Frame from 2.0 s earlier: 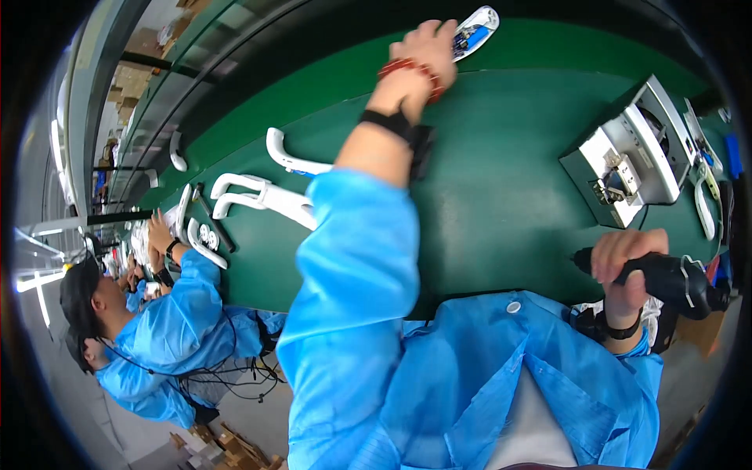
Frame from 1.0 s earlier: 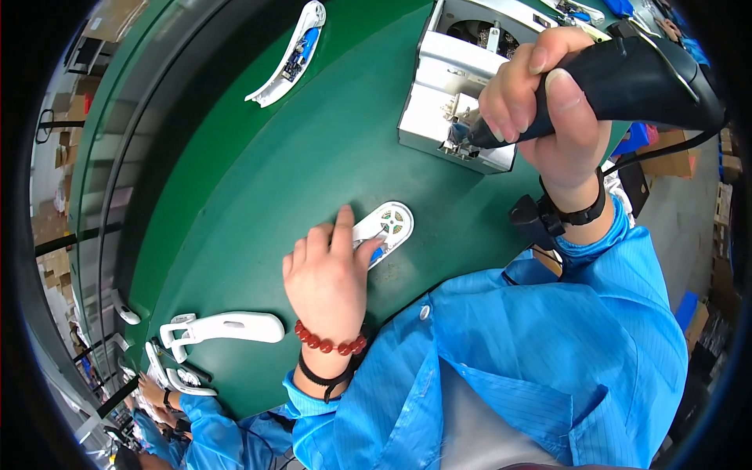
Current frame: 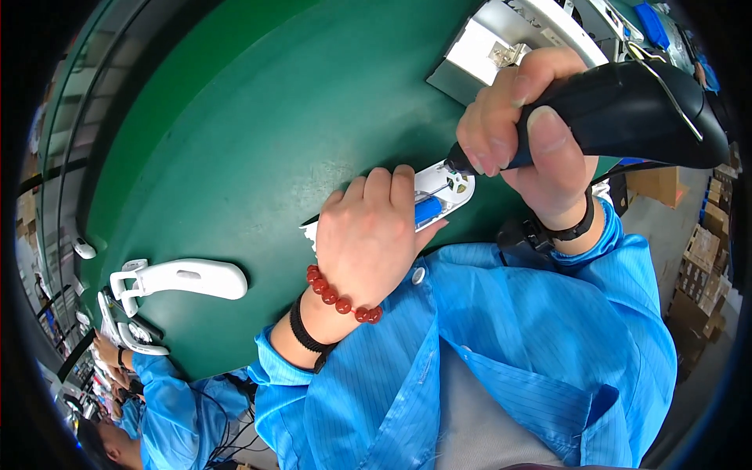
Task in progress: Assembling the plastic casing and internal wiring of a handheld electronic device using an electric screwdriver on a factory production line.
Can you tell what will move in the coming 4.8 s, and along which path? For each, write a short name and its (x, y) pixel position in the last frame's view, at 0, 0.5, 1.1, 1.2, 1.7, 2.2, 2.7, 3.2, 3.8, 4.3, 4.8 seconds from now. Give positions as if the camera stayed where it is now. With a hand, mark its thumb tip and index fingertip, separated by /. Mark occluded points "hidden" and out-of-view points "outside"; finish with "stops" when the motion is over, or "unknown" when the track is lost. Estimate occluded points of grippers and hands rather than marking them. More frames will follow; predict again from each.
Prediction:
black electric screwdriver: (593, 115) (588, 101) (649, 98) (650, 94) (637, 77) (634, 65) (626, 88) (590, 193) (596, 216) (657, 85) (656, 80)
right hand: (551, 129)/(515, 89) (512, 126)/(501, 89) (689, 104)/(660, 58) (691, 100)/(662, 55) (670, 78)/(633, 38) (660, 61)/(625, 28) (656, 82)/(614, 51) (582, 237)/(565, 168) (544, 263)/(552, 204) (690, 90)/(656, 47) (675, 70)/(644, 43)

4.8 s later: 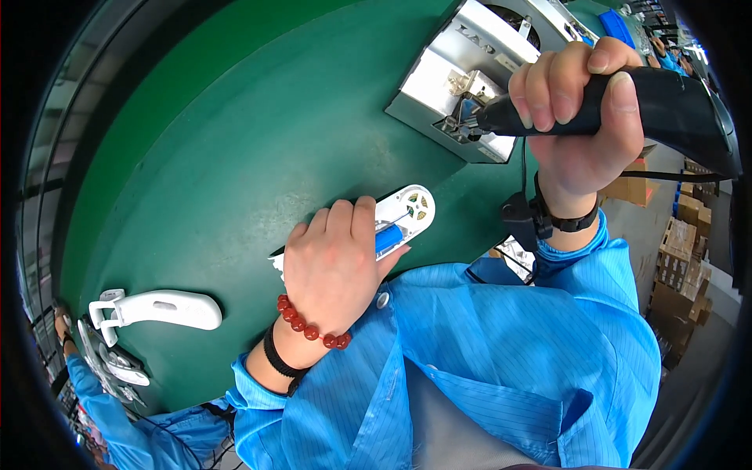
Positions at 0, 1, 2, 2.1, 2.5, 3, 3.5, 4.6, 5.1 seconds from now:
black electric screwdriver: (611, 106) (487, 211) (651, 114) (652, 111) (659, 115) (609, 205) (523, 238) (564, 144) (579, 85)
white casing with blue battery: (360, 233) (348, 236) (244, 39) (244, 39) (244, 39) (244, 39) (244, 39) hidden hidden
white casing with blue battery: (165, 307) (165, 307) (165, 307) (165, 307) (173, 331) (310, 267) (325, 254) (321, 250) (325, 244)
left hand: (394, 253)/(366, 205) (394, 252)/(357, 221) (152, 238)/(135, 161) (159, 294)/(131, 214) (212, 338)/(181, 309) (370, 268)/(381, 231) (357, 271)/(322, 227) (344, 270)/(314, 225) (351, 267)/(320, 212)
right hand: (633, 92)/(599, 69) (450, 241)/(424, 173) (629, 94)/(609, 66) (632, 95)/(606, 62) (630, 93)/(603, 64) (644, 201)/(598, 145) (495, 253)/(455, 172) (630, 144)/(574, 104) (594, 66)/(550, 39)

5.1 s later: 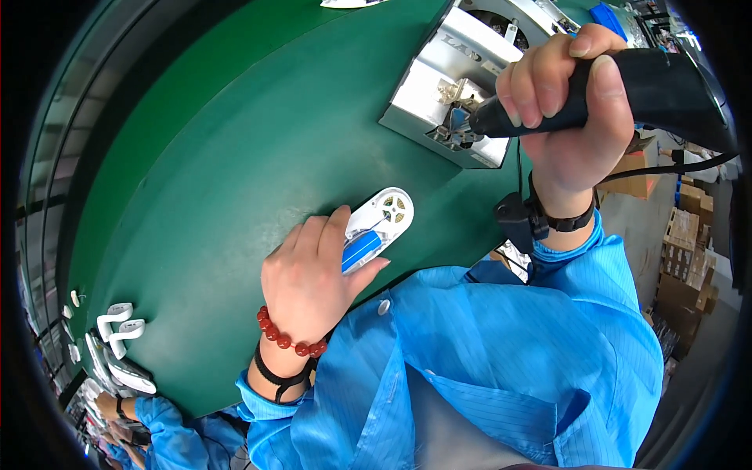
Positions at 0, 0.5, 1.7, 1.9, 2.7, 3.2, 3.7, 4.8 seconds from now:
black electric screwdriver: (605, 94) (560, 101) (490, 259) (606, 172) (599, 133) (515, 265) (509, 273) (653, 141)
white casing with blue battery: (350, 242) (332, 240) (328, 267) (342, 256) (335, 261) (319, 269) (315, 269) outside
white casing with speaker and wire: (76, 297) (76, 297) (76, 297) (76, 297) (76, 297) (76, 297) (76, 297) (107, 139)
left hand: (375, 265)/(344, 210) (364, 264)/(331, 210) (373, 263)/(339, 230) (370, 268)/(336, 223) (365, 270)/(329, 227) (366, 267)/(332, 226) (362, 268)/(332, 229) (102, 164)/(113, 120)
right hand: (619, 76)/(582, 51) (526, 83)/(510, 71) (421, 291)/(416, 220) (679, 179)/(646, 142) (614, 129)/(576, 98) (507, 297)/(485, 225) (464, 312)/(458, 246) (643, 131)/(617, 90)

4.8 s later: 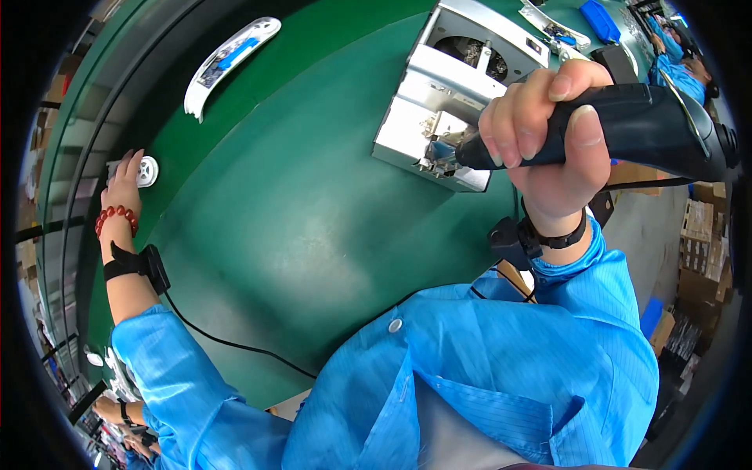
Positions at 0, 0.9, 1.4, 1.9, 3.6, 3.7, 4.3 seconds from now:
black electric screwdriver: (602, 127) (448, 199) (406, 203) (405, 197) (434, 265) (432, 269) (438, 269)
white casing with speaker and wire: (133, 172) (290, 287) (267, 291) (266, 293) (266, 304) (265, 307) (261, 310)
left hand: (129, 194)/(138, 155) (383, 277)/(341, 245) (376, 280)/(336, 250) (372, 274)/(336, 259) (370, 277)/(339, 251) stops
right hand: (587, 120)/(560, 88) (421, 218)/(403, 168) (390, 221)/(366, 179) (341, 240)/(348, 193) (437, 292)/(417, 229) (442, 297)/(420, 236) (447, 300)/(423, 243)

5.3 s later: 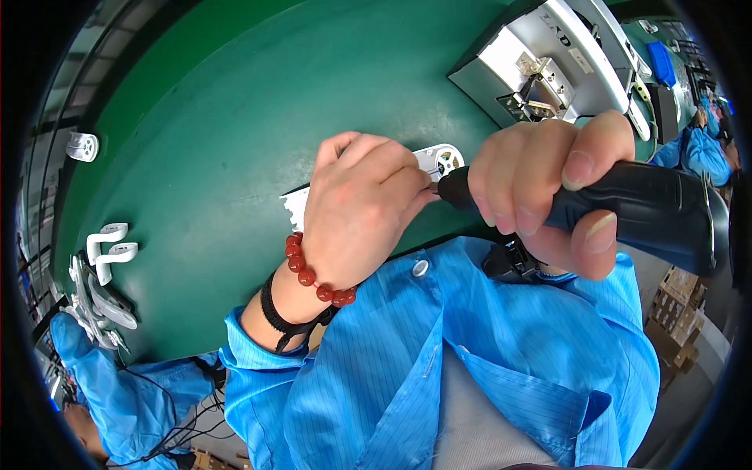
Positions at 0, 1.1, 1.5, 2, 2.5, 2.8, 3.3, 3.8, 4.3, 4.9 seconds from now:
black electric screwdriver: (590, 202) (585, 196) (609, 216) (659, 109) (608, 121) (545, 108) (583, 142) (637, 168) (680, 113) (668, 107)
white casing with speaker and wire: (376, 184) (373, 178) (385, 171) (399, 166) (391, 167) (370, 173) (395, 178) (418, 165) outside outside
white casing with speaker and wire: (81, 147) (81, 147) (81, 147) (81, 147) (81, 147) (81, 147) (81, 147) (81, 147) (201, 2) (368, 156)
left hand: (424, 205)/(422, 177) (417, 208)/(421, 158) (412, 208)/(415, 158) (401, 211)/(383, 149) (407, 206)/(392, 150) (405, 209)/(388, 157) (423, 213)/(406, 160) (408, 203)/(392, 146) (186, 18)/outside (360, 197)/(362, 116)
right hand: (610, 256)/(586, 168) (571, 237)/(556, 168) (546, 261)/(555, 190) (665, 97)/(650, 65) (648, 116)/(616, 78) (565, 125)/(514, 76) (557, 158)/(521, 102) (603, 235)/(588, 142) (670, 85)/(650, 79) (651, 90)/(622, 55)

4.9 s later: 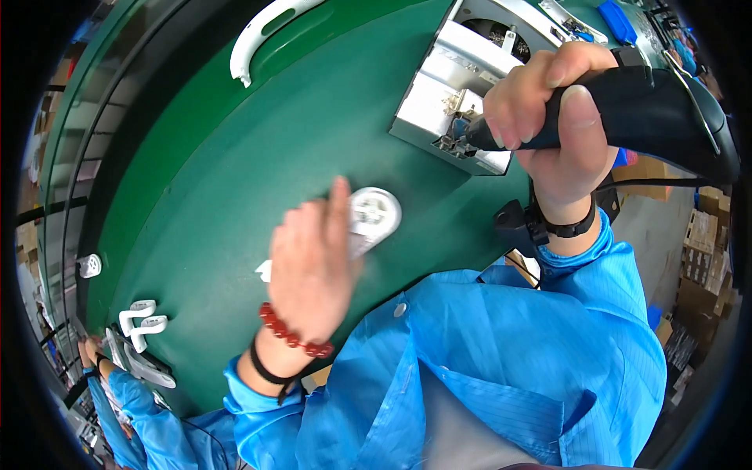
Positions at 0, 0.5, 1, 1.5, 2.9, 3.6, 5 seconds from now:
black electric screwdriver: (609, 112) (526, 168) (491, 161) (612, 183) (521, 308) (632, 278) (430, 433)
white casing with speaker and wire: (338, 235) (343, 262) (326, 272) (345, 276) (321, 314) (347, 333) (297, 376)
left hand: (354, 252)/(337, 184) (401, 259)/(366, 215) (396, 263)/(358, 225) (395, 267)/(360, 231) (402, 272)/(363, 233) (400, 278)/(375, 249) (366, 310)/(360, 309)
right hand: (583, 102)/(548, 69) (492, 178)/(463, 148) (417, 192)/(409, 159) (681, 187)/(640, 148) (488, 340)/(478, 267) (679, 303)/(660, 266) (408, 445)/(399, 392)

